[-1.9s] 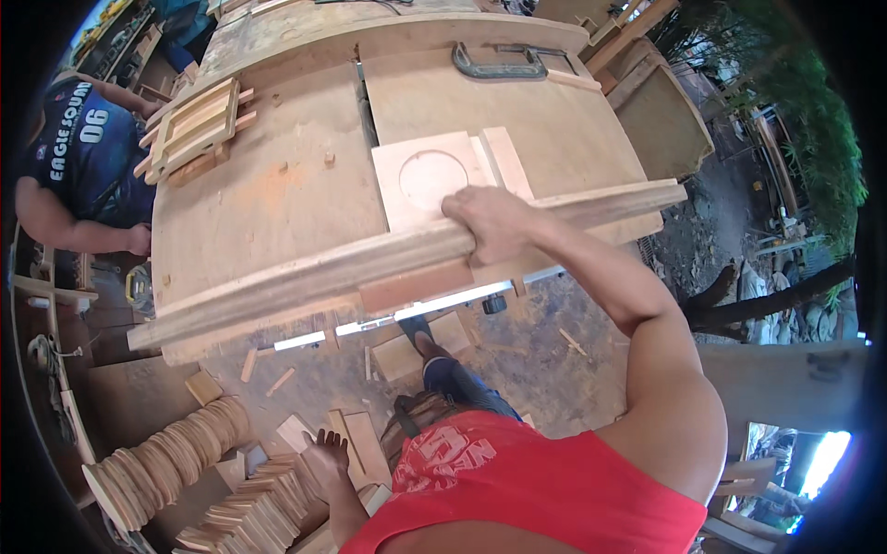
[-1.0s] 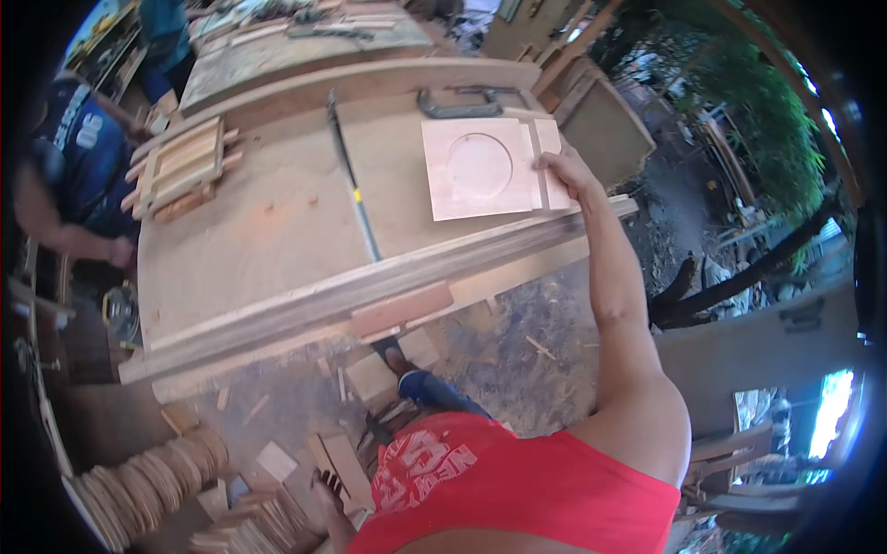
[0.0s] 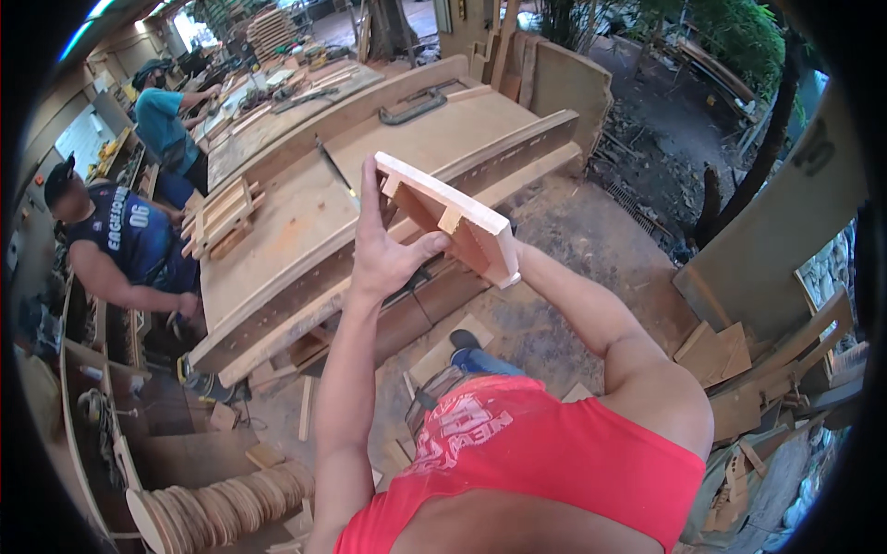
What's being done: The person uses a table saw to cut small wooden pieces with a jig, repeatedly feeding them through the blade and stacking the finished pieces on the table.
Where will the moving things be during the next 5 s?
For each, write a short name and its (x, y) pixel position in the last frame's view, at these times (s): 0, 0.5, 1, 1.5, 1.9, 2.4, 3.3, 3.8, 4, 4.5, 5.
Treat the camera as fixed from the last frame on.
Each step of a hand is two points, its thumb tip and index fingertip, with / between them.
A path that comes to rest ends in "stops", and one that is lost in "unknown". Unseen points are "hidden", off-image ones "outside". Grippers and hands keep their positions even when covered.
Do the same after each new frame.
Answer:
pale pink wooden panel with round recess: (450, 219) (447, 228) (462, 190) (457, 198) (452, 203) (448, 203) (445, 177) (442, 172) (436, 172) (425, 173) (413, 187)
left hand: (449, 243)/(367, 157) (341, 210)/(355, 180) (332, 178)/(372, 165) (319, 202)/(347, 171) (316, 214)/(340, 181) (339, 201)/(368, 172) (370, 172)/(378, 135) (422, 188)/(382, 119) (419, 173)/(375, 118) (383, 135)/(357, 118) (377, 213)/(346, 168)
right hand: (459, 208)/(431, 228) (481, 223)/(461, 244) (507, 182)/(483, 207) (524, 166)/(488, 204) (520, 166)/(485, 205) (521, 179)/(498, 205) (487, 228)/(490, 176) (465, 225)/(463, 182) (463, 231)/(458, 186) (463, 238)/(451, 189) (481, 195)/(462, 193)

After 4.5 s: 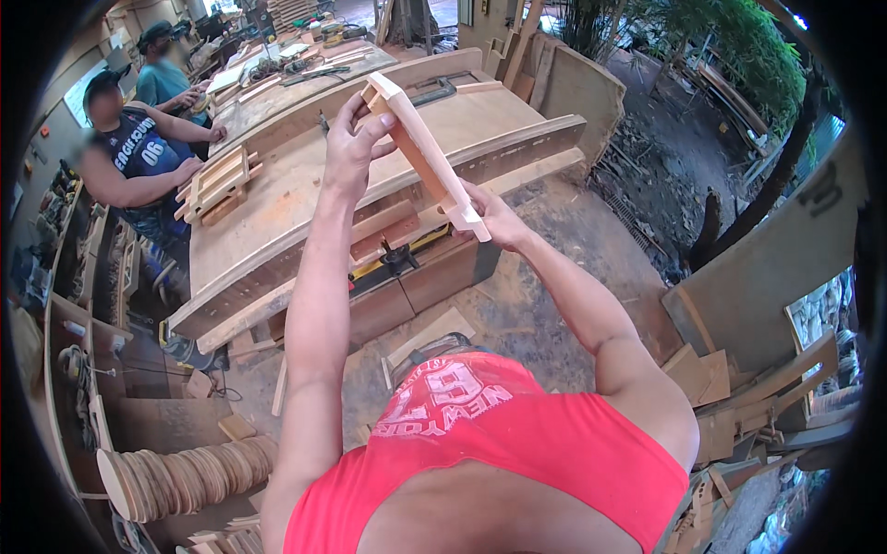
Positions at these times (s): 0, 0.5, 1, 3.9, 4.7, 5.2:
pale pink wooden panel with round recess: (423, 155) (417, 179) (427, 104) (392, 86) stops
yellowish wooden panel with protruding rails: (218, 180) (218, 180) (218, 180) (607, 126) (496, 43) (443, 30)
left hand: (386, 114)/(363, 95) (370, 191)/(347, 144) (287, 224)/(272, 210) (609, 137)/(600, 126) (498, 45)/(484, 53) (454, 33)/(439, 36)
right hand: (456, 228)/(450, 178) (479, 187)/(461, 183) (468, 87)/(466, 88) (623, 15)/(620, 7) (510, 83)/(511, 86) (390, 42)/(387, 44)

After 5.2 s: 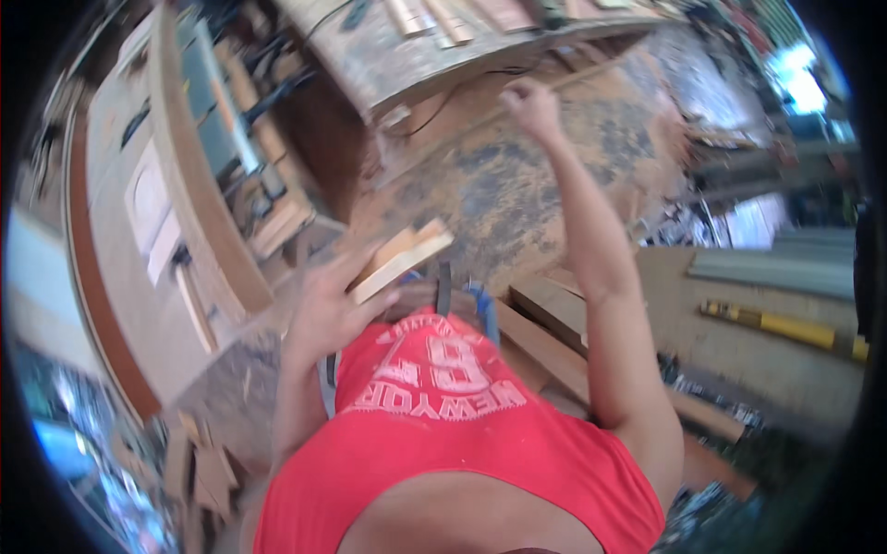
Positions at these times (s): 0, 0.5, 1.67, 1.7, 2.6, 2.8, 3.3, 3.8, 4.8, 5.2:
yellowish wooden panel with protruding rails: (399, 263) (396, 261) (467, 385) (463, 392) (442, 393) (441, 392) (443, 390) (439, 393) (435, 386) (414, 399)
wooden pencil: hidden hidden (408, 354) (403, 374) (310, 366) (303, 363) (306, 355) (305, 350) (290, 351) (222, 375)
left hand: (390, 304)/(379, 251) (397, 279)/(363, 240) (394, 395)/(396, 350) (392, 401)/(394, 356) (373, 395)/(381, 354) (372, 392)/(379, 351) (374, 385)/(384, 352) (371, 388)/(382, 354) (368, 383)/(380, 350) (352, 415)/(354, 375)
right hand: (495, 94)/(500, 88) (441, 22)/(452, 20) (435, 377)/(414, 362) (427, 396)/(406, 381) (357, 404)/(341, 405) (352, 402)/(338, 402) (352, 399)/(339, 399) (350, 397)/(338, 395) (332, 401)/(327, 396) (258, 396)/(247, 392)

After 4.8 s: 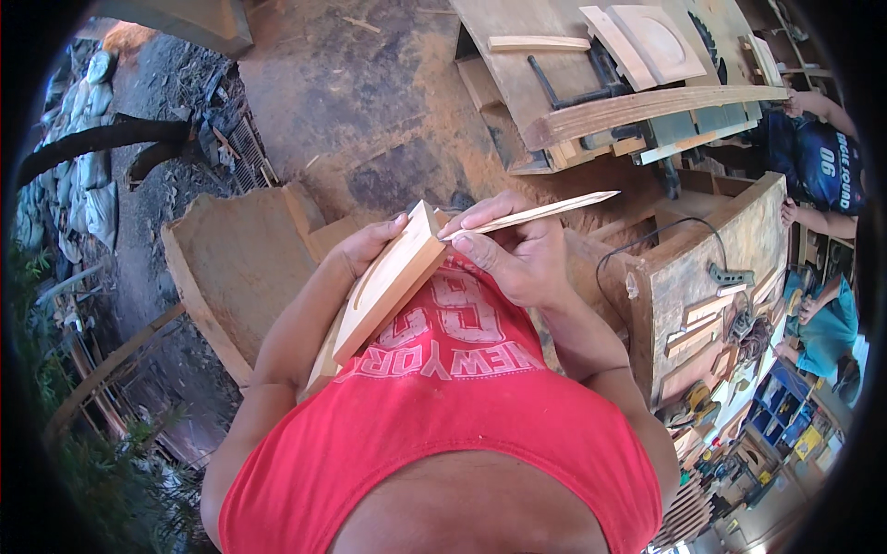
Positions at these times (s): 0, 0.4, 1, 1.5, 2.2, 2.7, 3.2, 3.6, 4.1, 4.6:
yellowish wooden panel with protruding rails: (385, 287) (377, 265) (263, 37) outside outside outside stops
wooden pencil: (532, 215) (561, 142) outside outside outside outside outside outside stops
left hand: (400, 214)/(429, 230) (365, 187)/(407, 196) (229, 47)/(249, 36) outside outside outside outside outside outside outside
right hand: (459, 240)/(458, 227) (524, 182)/(520, 156) outside outside outside outside outside outside stops

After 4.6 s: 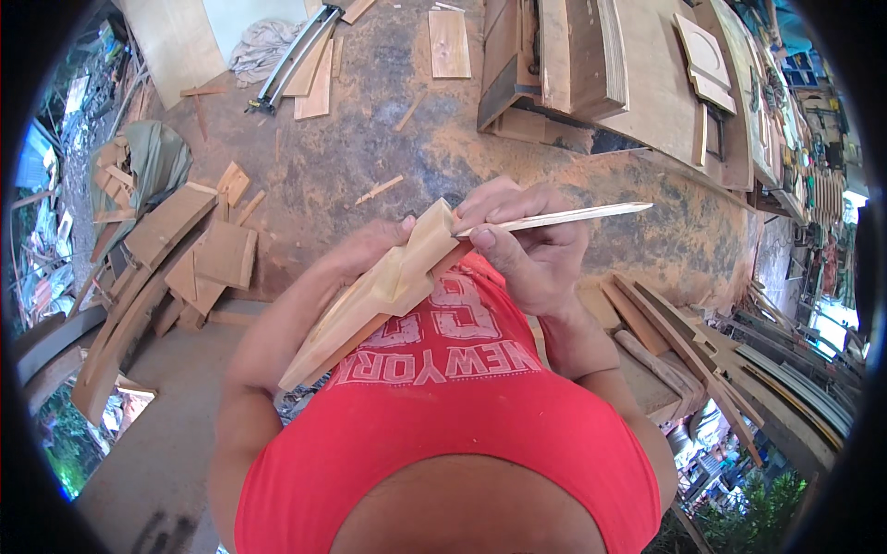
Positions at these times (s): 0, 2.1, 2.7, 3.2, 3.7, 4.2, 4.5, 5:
plywood crosscut sled: (658, 72) (658, 72) (658, 72) (579, 13) (546, 19) (491, 18) (513, 23) (492, 19)
yellowish wooden panel with protruding rails: (377, 294) outside outside outside outside outside outside outside
left hand: (420, 236)/(436, 237) outside outside outside outside outside outside outside

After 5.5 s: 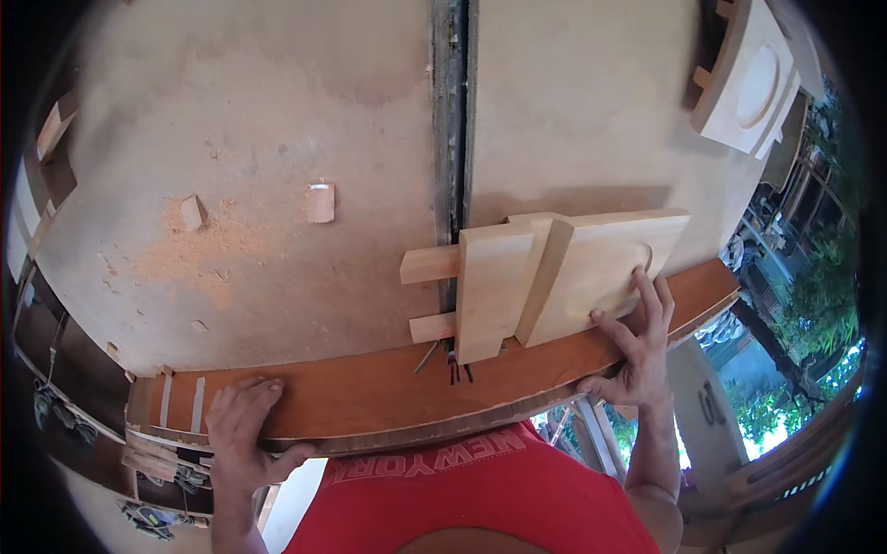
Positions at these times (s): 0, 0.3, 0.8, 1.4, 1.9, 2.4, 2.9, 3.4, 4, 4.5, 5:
plywood crosscut sled: (437, 215) (438, 212) (442, 221) (444, 218) (452, 224) stops

